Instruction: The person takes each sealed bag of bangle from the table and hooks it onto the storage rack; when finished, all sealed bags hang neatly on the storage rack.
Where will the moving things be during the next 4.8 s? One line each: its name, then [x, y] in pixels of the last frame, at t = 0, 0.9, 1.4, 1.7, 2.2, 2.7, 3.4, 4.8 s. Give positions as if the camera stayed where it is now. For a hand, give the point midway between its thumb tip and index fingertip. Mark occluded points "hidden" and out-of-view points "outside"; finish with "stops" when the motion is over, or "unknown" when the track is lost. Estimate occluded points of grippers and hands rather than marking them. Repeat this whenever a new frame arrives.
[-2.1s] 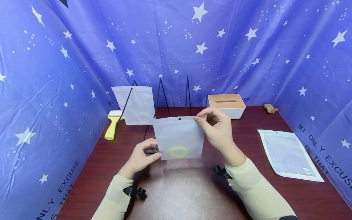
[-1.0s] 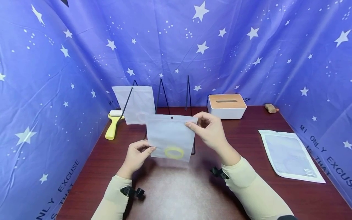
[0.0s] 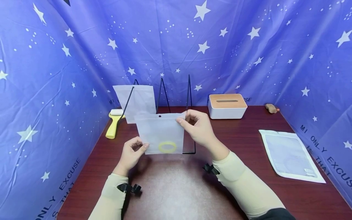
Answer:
translucent sealed bag with yellow bangle: [162, 134] [157, 135] [156, 135] [156, 134] [157, 133] [158, 129] [159, 123] [160, 110]
left hand: [148, 147] [144, 145] [145, 145] [144, 145] [144, 145] [144, 140] [144, 133] [145, 119]
right hand: [181, 122] [176, 121] [175, 122] [175, 121] [177, 119] [177, 116] [179, 111] [178, 94]

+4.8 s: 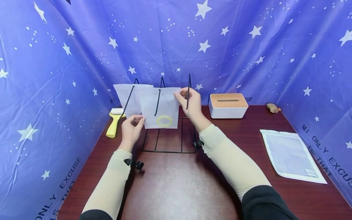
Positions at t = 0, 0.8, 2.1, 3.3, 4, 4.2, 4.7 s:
left hand: [146, 118] [147, 114] [146, 115] [145, 134] [145, 139] stops
right hand: [179, 93] [180, 89] [181, 90] [211, 104] [235, 108] [244, 109] [264, 117]

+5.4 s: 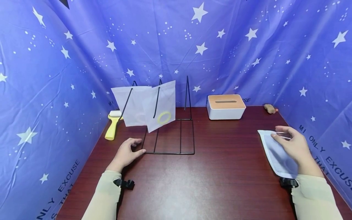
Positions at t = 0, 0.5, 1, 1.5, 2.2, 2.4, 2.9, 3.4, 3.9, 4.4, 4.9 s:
translucent sealed bag with white label: [285, 156] [285, 156] [285, 156] [287, 156] [280, 155] [275, 156] [266, 156] stops
right hand: [277, 132] [280, 138] [281, 142] [278, 145] [269, 154] [265, 156] [258, 157] [259, 154] [268, 139] [270, 129] [268, 133]

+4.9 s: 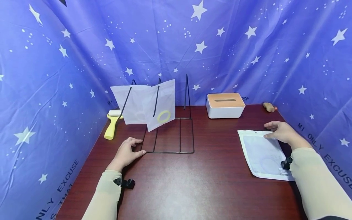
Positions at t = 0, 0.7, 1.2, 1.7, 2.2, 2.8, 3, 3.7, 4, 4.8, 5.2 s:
translucent sealed bag with white label: [264, 155] [263, 156] [262, 156] [262, 155] [259, 152] [254, 144] [252, 141] [250, 129] [247, 130] [234, 127] [226, 124]
right hand: [268, 132] [268, 137] [269, 136] [269, 134] [271, 130] [275, 122] [277, 120] [281, 115] [279, 112] [269, 108] [262, 107]

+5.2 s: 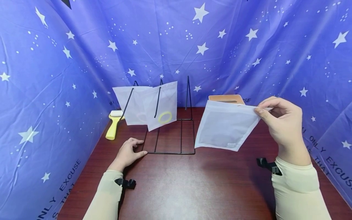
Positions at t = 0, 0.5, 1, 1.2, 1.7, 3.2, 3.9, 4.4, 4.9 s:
translucent sealed bag with white label: [227, 125] [214, 124] [201, 123] [200, 123] [198, 126] [187, 132] [183, 131] stops
right hand: [263, 109] [248, 105] [233, 104] [231, 105] [227, 106] [212, 110] [208, 111] stops

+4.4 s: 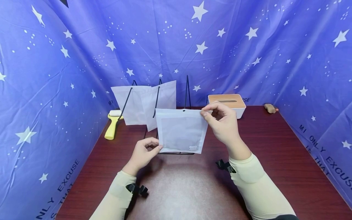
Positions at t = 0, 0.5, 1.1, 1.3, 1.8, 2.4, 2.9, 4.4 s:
translucent sealed bag with white label: [181, 131] [182, 131] [182, 124] [183, 121] [183, 114] [184, 108] [184, 104] [186, 103]
left hand: [164, 147] [165, 146] [164, 139] [164, 135] [166, 128] [167, 121] stops
right hand: [206, 111] [205, 111] [204, 105] [204, 102] [204, 95] [203, 87] [203, 84] [210, 86]

